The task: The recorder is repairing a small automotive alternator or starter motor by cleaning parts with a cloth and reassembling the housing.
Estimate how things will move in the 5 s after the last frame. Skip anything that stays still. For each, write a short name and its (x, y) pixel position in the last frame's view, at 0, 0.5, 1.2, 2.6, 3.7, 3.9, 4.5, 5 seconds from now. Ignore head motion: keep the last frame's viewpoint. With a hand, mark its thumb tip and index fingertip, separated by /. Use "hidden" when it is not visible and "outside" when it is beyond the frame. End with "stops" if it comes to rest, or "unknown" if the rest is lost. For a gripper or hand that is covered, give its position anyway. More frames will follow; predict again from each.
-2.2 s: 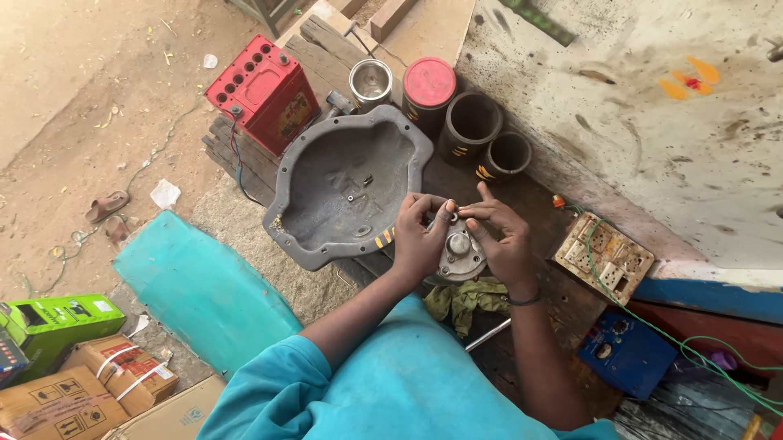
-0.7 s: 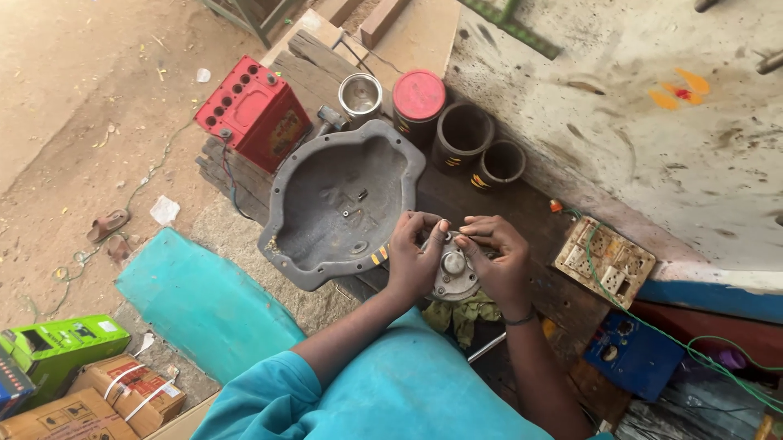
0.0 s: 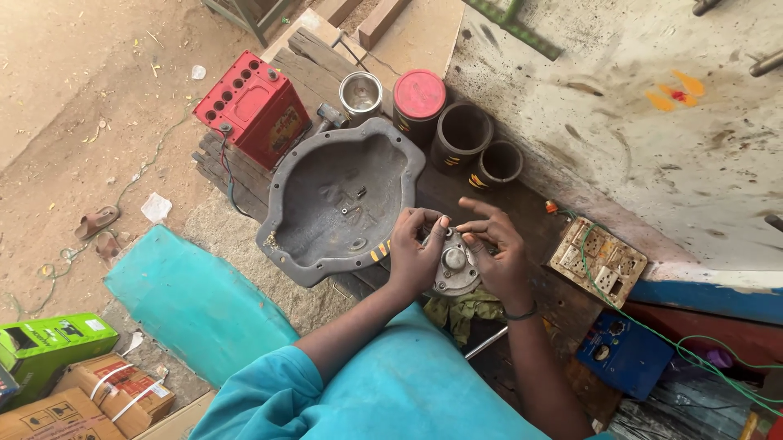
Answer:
left hand: (445, 222)/(440, 223) (442, 220)/(439, 221) (443, 222)/(440, 224) (439, 219)/(436, 225) (398, 259)/(397, 252) (406, 269)/(402, 261) (403, 267)/(396, 272) (393, 266)/(394, 269)
right hand: (461, 236)/(460, 227) (458, 237)/(457, 229) (454, 240)/(455, 228) (437, 272)/(445, 265) (439, 274)/(449, 270) (394, 235)/(395, 228) (454, 237)/(456, 226) (459, 234)/(462, 225)

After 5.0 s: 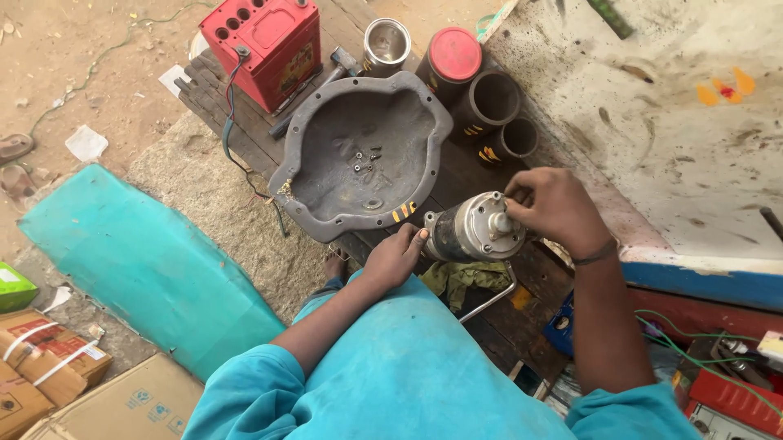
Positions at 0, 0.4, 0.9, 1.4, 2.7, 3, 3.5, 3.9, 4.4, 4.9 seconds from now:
starter motor with silver end plate: (475, 229) (468, 224) (468, 224) (467, 232) (448, 242) (448, 242) (493, 223) (504, 228) (496, 226) (488, 241)
left hand: (424, 231)/(416, 235) (425, 231)/(418, 232) (422, 232)/(415, 232) (416, 234)/(407, 232) (447, 299)/(440, 288) (444, 292)/(435, 286) (521, 256)/(498, 175) (523, 263)/(520, 186) (507, 259)/(515, 190) (536, 214)/(541, 212)
right hand: (508, 204)/(510, 195) (506, 209)/(508, 196) (515, 204)/(518, 200) (522, 216)/(514, 202) (438, 309)/(447, 285) (471, 282)/(476, 274) (480, 253)/(489, 242) (562, 238)/(560, 234) (540, 132)/(530, 126) (510, 264)/(500, 250)

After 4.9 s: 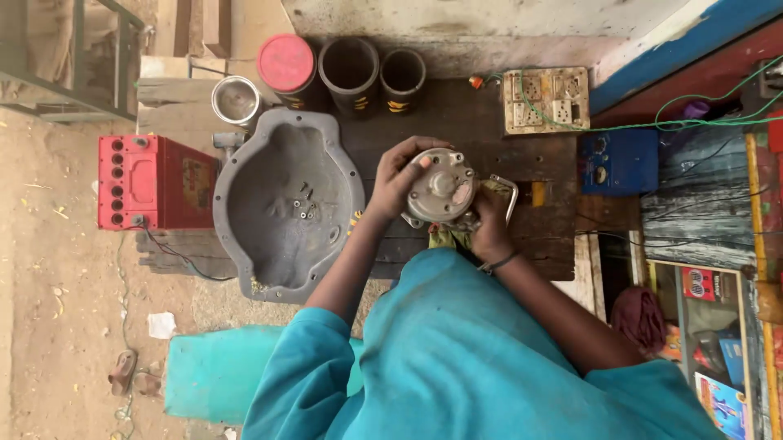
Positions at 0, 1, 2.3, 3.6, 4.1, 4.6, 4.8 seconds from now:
starter motor with silver end plate: (439, 188) (415, 165) (415, 161) (414, 163) (414, 162) (412, 173) (418, 164)
T-handle socket wrench: hidden hidden outside (446, 80) (422, 51) (368, 136) (350, 121)
left hand: (427, 159)/(441, 143) (384, 153)/(396, 131) (381, 154)/(390, 128) (446, 182)/(383, 128) (455, 186)/(382, 120) (439, 184)/(393, 123) (439, 190)/(416, 134)
right hand: (475, 189)/(459, 182) outside outside (482, 59)/(445, 70) (360, 51)/(366, 41) (396, 177)/(398, 148) (370, 185)/(304, 151)

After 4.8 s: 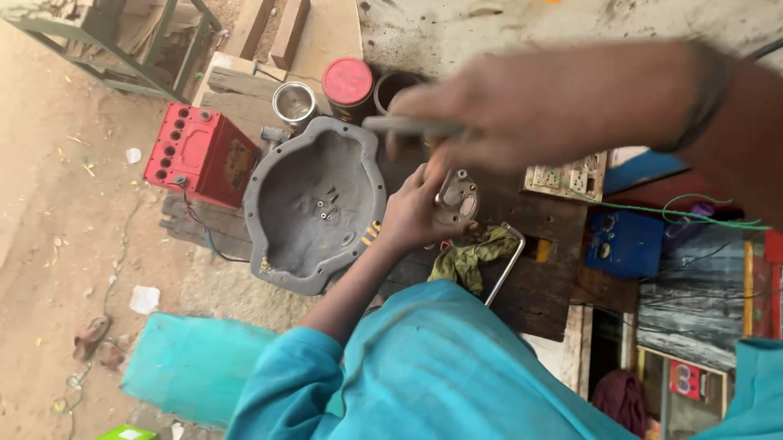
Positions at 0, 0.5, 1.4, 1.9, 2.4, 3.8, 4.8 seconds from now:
small domed metal end cap: (454, 200) (454, 200) (454, 200) (454, 200) (454, 200) (443, 196) (313, 232)
T-handle socket wrench: (428, 137) (524, 136) (566, 120) (566, 127) (569, 105) (471, 25) (512, 218)
left hand: (464, 229)/(457, 177) (464, 181)/(480, 145) (456, 188)/(457, 178) (452, 188)/(442, 176) (442, 219)/(440, 203) (465, 220)/(448, 163) (322, 237)/(310, 227)
right hand: (429, 186)/(385, 151) (578, 78)/(508, 55) (474, 146)/(452, 106) (477, 132)/(447, 140) (487, 126)/(447, 152) (454, 203)/(450, 180) (503, 246)/(510, 235)

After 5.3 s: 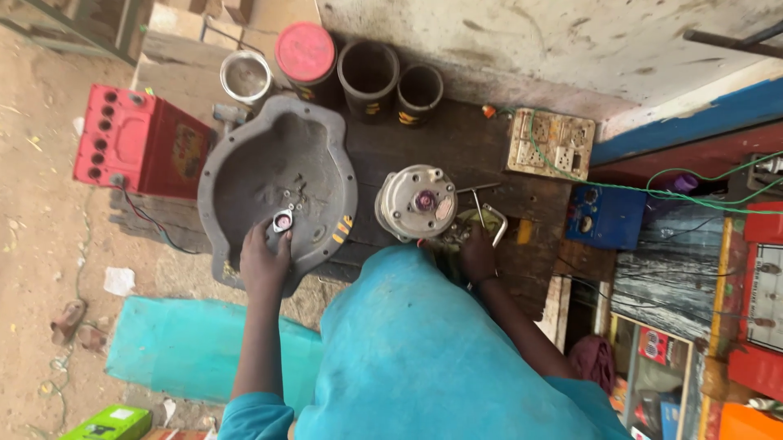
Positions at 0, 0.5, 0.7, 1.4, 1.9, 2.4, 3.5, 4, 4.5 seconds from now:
yellow-green cloth rag: (462, 242) (513, 203) (421, 202) (431, 206) (413, 202) (424, 225) (437, 208) (452, 250) (452, 250)
left hand: (289, 236)/(270, 222) (370, 247)/(339, 200) (433, 260)/(395, 180) (426, 246)/(388, 173) (421, 248)/(391, 170) (418, 248)/(390, 176) (424, 245)/(386, 174) (418, 221)/(414, 197) (418, 217)/(414, 199)
right hand: (448, 247)/(458, 228) (541, 222)/(549, 194) (424, 247)/(395, 203) (460, 223)/(435, 203) (433, 232)/(403, 206) (437, 229)/(433, 197) (444, 214)/(441, 190) (474, 204)/(474, 186) (438, 214)/(436, 201)

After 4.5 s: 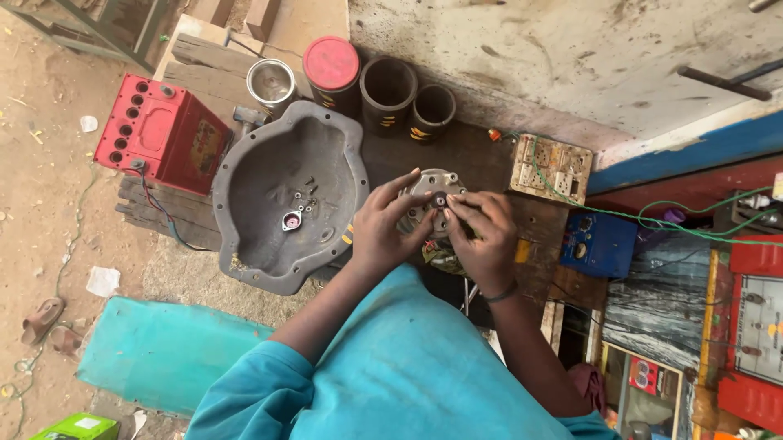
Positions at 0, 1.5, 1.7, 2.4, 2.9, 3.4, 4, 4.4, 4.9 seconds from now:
left hand: (431, 213)/(429, 195) (433, 214)/(434, 178) (433, 215)/(436, 181) (425, 207)/(443, 184) (425, 221)/(445, 192) (426, 220)/(431, 188) (428, 217)/(429, 185) (427, 215)/(426, 185) (415, 203)/(409, 173)
right hand: (450, 212)/(450, 198) (439, 204)/(453, 166) (441, 204)/(452, 169) (445, 199)/(447, 167) (447, 202)/(450, 170) (454, 207)/(444, 189) (451, 205)/(441, 190) (446, 194)/(440, 181) (428, 211)/(424, 184)

